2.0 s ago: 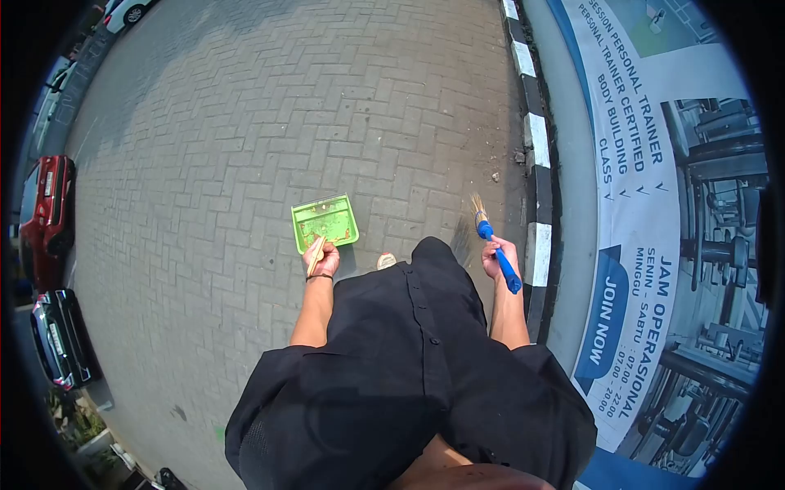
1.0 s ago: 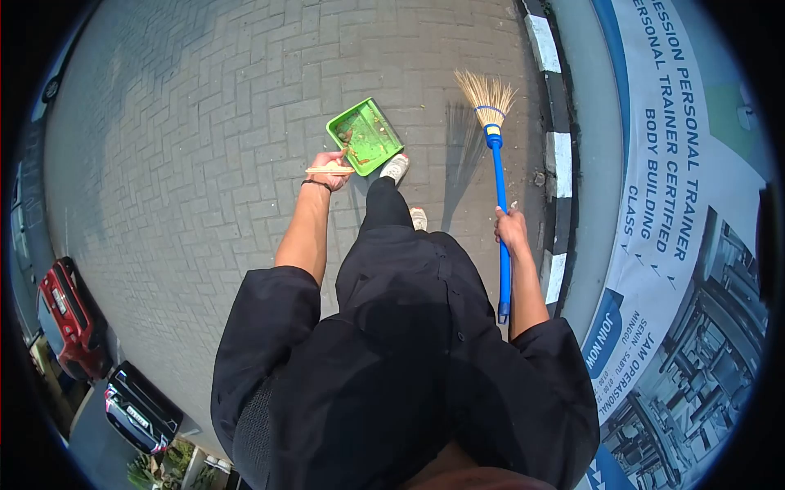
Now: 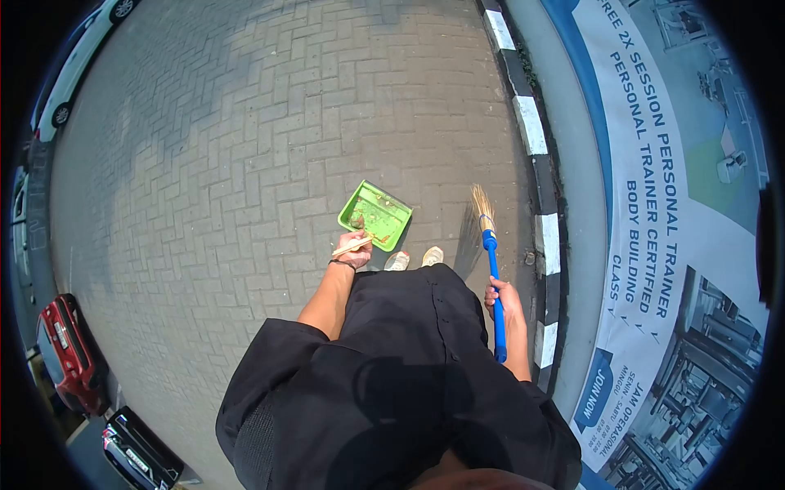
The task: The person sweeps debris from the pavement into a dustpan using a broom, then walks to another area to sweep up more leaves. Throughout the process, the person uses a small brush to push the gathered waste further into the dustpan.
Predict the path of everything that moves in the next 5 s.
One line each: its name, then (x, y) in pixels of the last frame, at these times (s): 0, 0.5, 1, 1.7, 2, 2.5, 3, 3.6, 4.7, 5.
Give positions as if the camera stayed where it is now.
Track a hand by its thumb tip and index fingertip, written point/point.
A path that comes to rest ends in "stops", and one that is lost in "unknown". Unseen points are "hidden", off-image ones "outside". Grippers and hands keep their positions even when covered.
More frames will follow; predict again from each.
green dustpan with long wooden handle: (374, 217) (396, 114) (409, 17) outside outside outside outside outside outside outside
straw broom with blue handle: (492, 255) (529, 159) (521, 27) outside outside outside outside outside outside outside
left hand: (362, 230)/(359, 233) (384, 131)/(387, 133) (387, 27)/(401, 32) outside outside outside outside outside outside outside
right hand: (492, 277)/(495, 284) (528, 149)/(527, 155) (525, 41)/(529, 46) outside outside outside outside outside outside outside

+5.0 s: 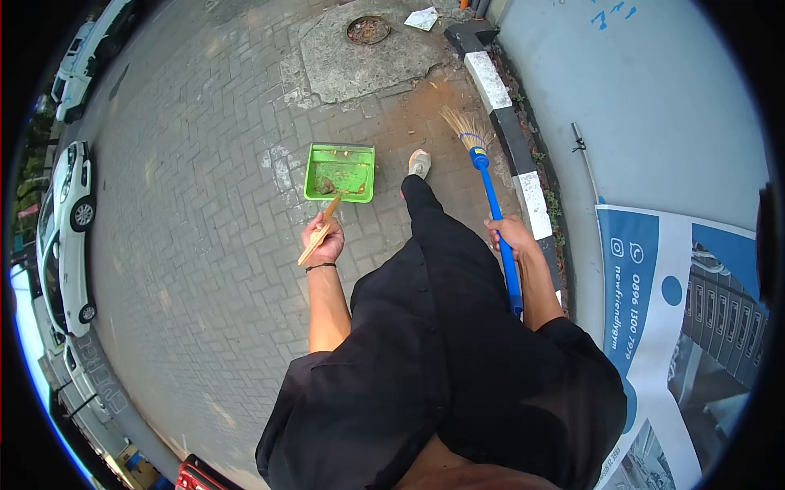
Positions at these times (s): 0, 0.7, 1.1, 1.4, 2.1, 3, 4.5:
green dustpan with long wooden handle: (340, 175) (363, 57) (341, 62) (326, 61) (331, 59) (302, 81) (278, 109)
straw broom with blue handle: (489, 190) (432, 85) (406, 78) (396, 81) (423, 72) (382, 79) (299, 125)
left hand: (319, 212)/(322, 216) (320, 81)/(325, 84) (319, 77)/(316, 79) (312, 75)/(309, 78) (315, 72)/(316, 74) (279, 93)/(278, 95) (262, 118)/(261, 120)
right hand: (486, 222)/(494, 227) (436, 107)/(434, 120) (402, 104)/(395, 117) (387, 100)/(380, 112) (419, 88)/(422, 106) (378, 99)/(378, 109) (303, 144)/(308, 150)

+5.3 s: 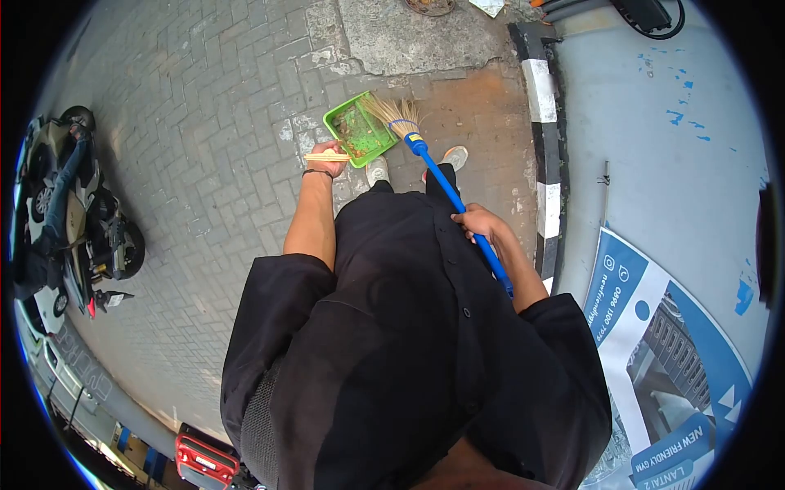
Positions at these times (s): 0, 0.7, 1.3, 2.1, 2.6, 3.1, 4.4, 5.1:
green dustpan with long wooden handle: (359, 131) (342, 140) (314, 109) outside outside outside outside outside
straw broom with blue handle: (443, 181) (463, 165) (466, 120) outside outside outside outside outside
left hand: (335, 140)/(335, 143) (314, 154)/(310, 160) (298, 132)/(295, 137) outside outside outside outside outside
right hand: (454, 218)/(461, 222) (469, 201)/(476, 212) (474, 151)/(479, 165) outside outside outside outside outside

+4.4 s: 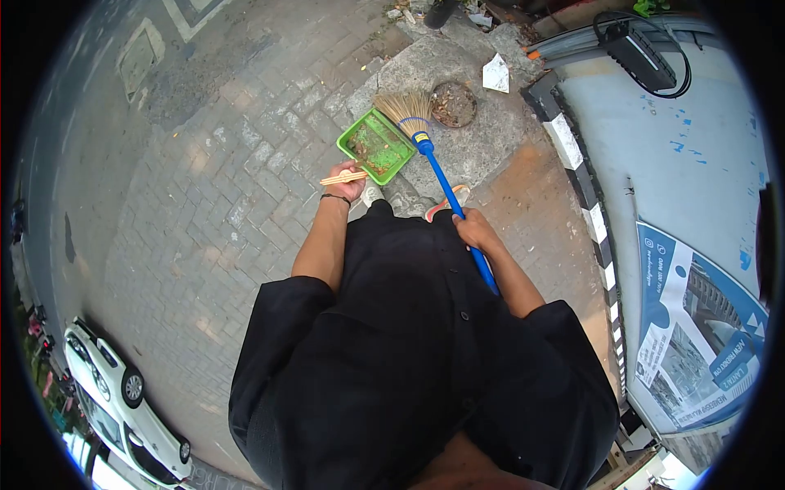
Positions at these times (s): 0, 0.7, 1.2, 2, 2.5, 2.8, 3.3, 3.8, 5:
green dustpan with long wooden handle: (374, 148) (360, 163) (354, 163) (403, 145) (418, 133) (422, 128) (427, 130) (424, 131) (419, 132)
straw broom with blue handle: (443, 181) (455, 169) (448, 218) (504, 214) (489, 204) (525, 203) (522, 220) (516, 211) (520, 211)
left hand: (352, 160)/(350, 165) (347, 178)/(345, 183) (339, 176)/(337, 180) (394, 158)/(389, 160) (414, 151)/(412, 153) (424, 145)/(421, 147) (424, 143)/(419, 146) (415, 146)/(412, 149) (405, 150)/(409, 149)
right hand: (457, 216)/(460, 220) (466, 199)/(466, 206) (475, 254)/(474, 260) (511, 250)/(514, 251) (496, 243)/(503, 242) (524, 242)/(530, 242) (525, 262)/(530, 259) (521, 249)/(524, 251) (529, 252)/(532, 252)

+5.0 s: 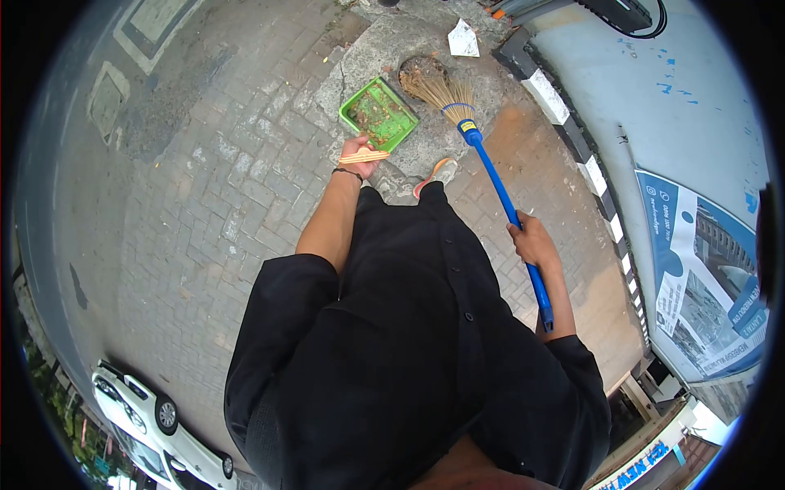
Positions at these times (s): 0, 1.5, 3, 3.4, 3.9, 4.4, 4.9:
straw broom with blue handle: (495, 181) (487, 165) (459, 169) (503, 155) (497, 184) (480, 186) (462, 166)
right hand: (512, 225)/(516, 223) (491, 202)/(497, 199) (475, 209)/(481, 203) (505, 195)/(511, 190) (510, 234)/(516, 222) (495, 228)/(500, 221) (468, 201)/(475, 198)

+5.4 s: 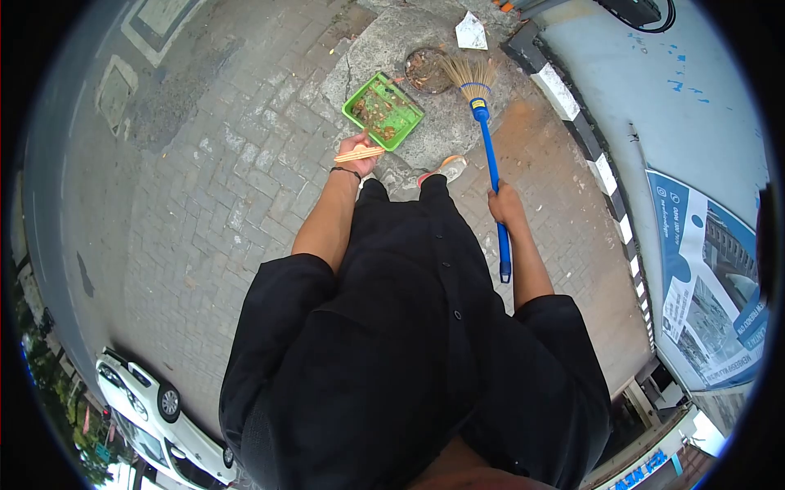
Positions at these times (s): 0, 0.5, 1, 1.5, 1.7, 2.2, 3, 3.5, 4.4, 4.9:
straw broom with blue handle: (489, 152) (492, 185) (476, 187) (465, 180) (481, 190) (450, 160) (464, 171) (453, 141) (489, 164) (467, 163)
left hand: (363, 133)/(367, 136) (360, 136)/(363, 139) (358, 138)/(361, 141) (359, 137)/(361, 140) (359, 136)/(360, 140) (357, 137)/(358, 141) (352, 135)/(354, 138) (353, 134)/(356, 137) (348, 133)/(351, 136) (347, 131)/(347, 135)
right hand: (493, 189)/(500, 184) (505, 233)/(509, 227) (492, 235)/(497, 229) (474, 214)/(482, 208) (499, 241)/(504, 233) (460, 199)/(466, 192) (483, 220)/(490, 211) (464, 179)/(471, 174) (510, 211)/(514, 201) (487, 212)/(494, 202)

